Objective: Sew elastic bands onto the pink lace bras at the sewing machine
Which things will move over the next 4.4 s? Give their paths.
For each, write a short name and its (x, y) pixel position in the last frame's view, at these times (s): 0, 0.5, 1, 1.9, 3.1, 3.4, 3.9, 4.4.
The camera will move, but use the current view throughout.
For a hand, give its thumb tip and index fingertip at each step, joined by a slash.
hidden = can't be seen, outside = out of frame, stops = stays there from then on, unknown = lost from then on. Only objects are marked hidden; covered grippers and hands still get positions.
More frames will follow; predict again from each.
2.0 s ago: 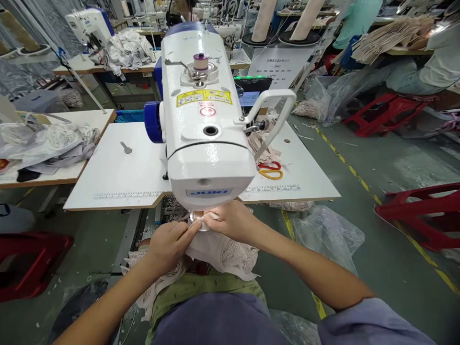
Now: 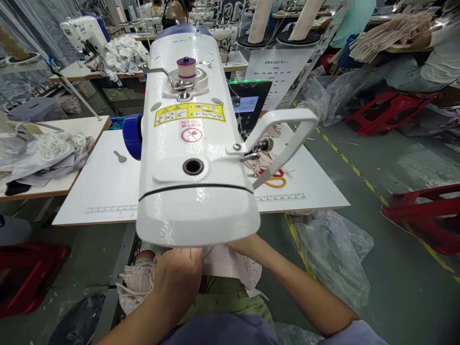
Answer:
pink lace bra: (229, 265) (233, 264) (227, 263) (215, 277) (187, 305) (190, 306) (216, 295) (220, 290)
red and yellow scissors: (273, 178) (273, 178) (273, 178) (273, 178) (273, 178) (273, 178) (273, 178) (274, 202)
left hand: (194, 251)/(200, 243) (194, 249)/(201, 238) (190, 251)/(199, 239) (197, 266)/(196, 261) (166, 272)/(174, 274) (173, 276)/(180, 279) (192, 267)/(188, 277) (196, 264)/(198, 264)
right hand: (212, 225)/(196, 218) (213, 225)/(198, 220) (211, 227)/(201, 217) (218, 263)/(222, 269) (182, 285)/(180, 275) (180, 275)/(176, 266) (246, 209)/(235, 198) (276, 206)/(271, 196)

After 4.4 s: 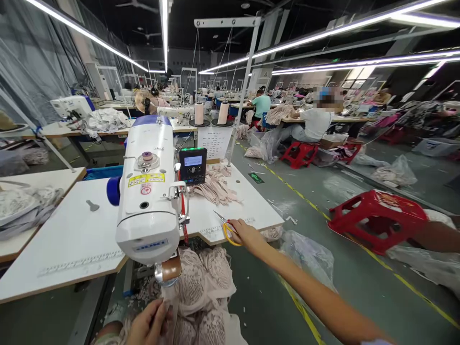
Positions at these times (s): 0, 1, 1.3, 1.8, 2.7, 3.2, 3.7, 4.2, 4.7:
pink lace bra: (190, 326) outside (167, 343) outside (173, 323) (187, 330) (194, 294) (194, 289) (194, 288)
red and yellow scissors: (229, 229) (186, 322) (196, 327) (182, 325) (218, 223) stops
left hand: (166, 300)/(170, 305) (161, 308)/(166, 320) (157, 300)/(156, 323) (156, 305)/(159, 321) (144, 301)/(149, 297) (184, 301)/(183, 325) (169, 284)/(173, 272) (168, 279)/(172, 273) (165, 282)/(168, 274)
right hand: (233, 233)/(230, 225) (197, 330)/(188, 313) outside/(196, 318) (189, 341)/(183, 315) (210, 247)/(208, 240) (189, 290)/(180, 293) (179, 246)/(179, 248) (180, 246)/(179, 249) (176, 243)/(173, 244)

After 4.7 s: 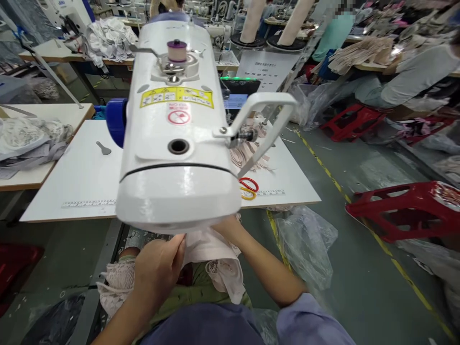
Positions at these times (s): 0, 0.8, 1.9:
pink lace bra: (214, 253) (215, 253) (203, 283)
left hand: (182, 242)/(184, 233) (186, 244)/(188, 235) (188, 270)/(185, 250)
right hand: (194, 203)/(192, 204) (198, 202)/(201, 207) (206, 263)/(204, 262)

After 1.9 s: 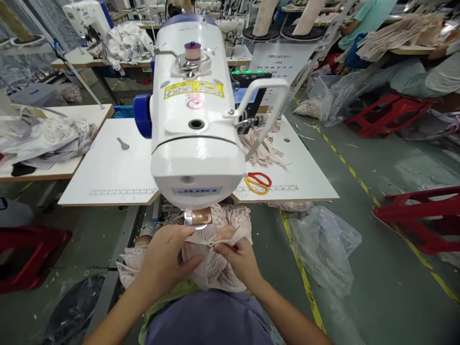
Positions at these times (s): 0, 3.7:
pink lace bra: (212, 261) (218, 283)
left hand: (198, 248)/(196, 231) (217, 265)/(203, 273)
right hand: (215, 243)/(213, 243) (229, 230)/(220, 229)

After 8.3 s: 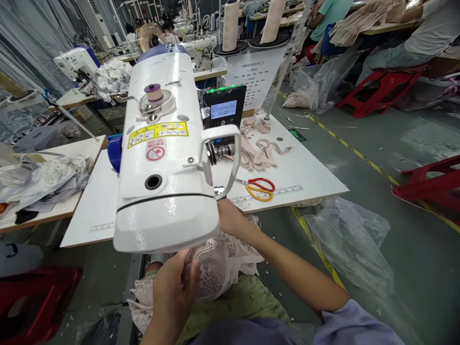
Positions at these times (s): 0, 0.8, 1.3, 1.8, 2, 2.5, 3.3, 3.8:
pink lace bra: (216, 265) (222, 262) (227, 260) (220, 263) (215, 264) (213, 273) (218, 290) (233, 324)
pink elastic strap: hidden hidden hidden hidden hidden hidden (204, 238) (211, 265)
left hand: (192, 262)/(192, 246) (210, 261)/(208, 240) (210, 260)/(209, 240) (203, 263)/(198, 244) (190, 255)/(183, 238) (199, 253)/(188, 253) (195, 261)/(190, 273) (193, 272)/(209, 277)

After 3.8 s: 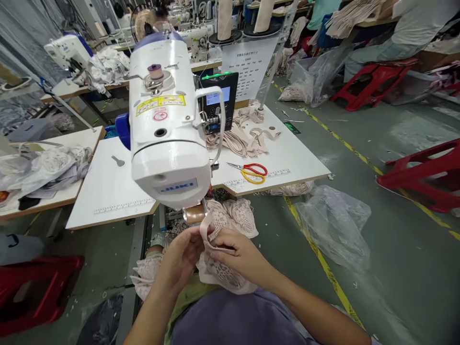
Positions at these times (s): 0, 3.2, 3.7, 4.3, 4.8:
pink lace bra: (223, 268) (192, 256) (187, 255) (189, 252) (189, 250)
pink elastic strap: (206, 228) hidden (198, 248) (199, 245) (203, 246)
left hand: (190, 230)/(204, 236) (199, 269)/(198, 252) (192, 249)/(196, 254) (198, 246)/(199, 236) (202, 253)/(205, 252)
right hand: (212, 249)/(210, 250) (206, 280)/(201, 267) (208, 254)/(201, 253) (204, 245)/(200, 246) (207, 252)/(207, 255)

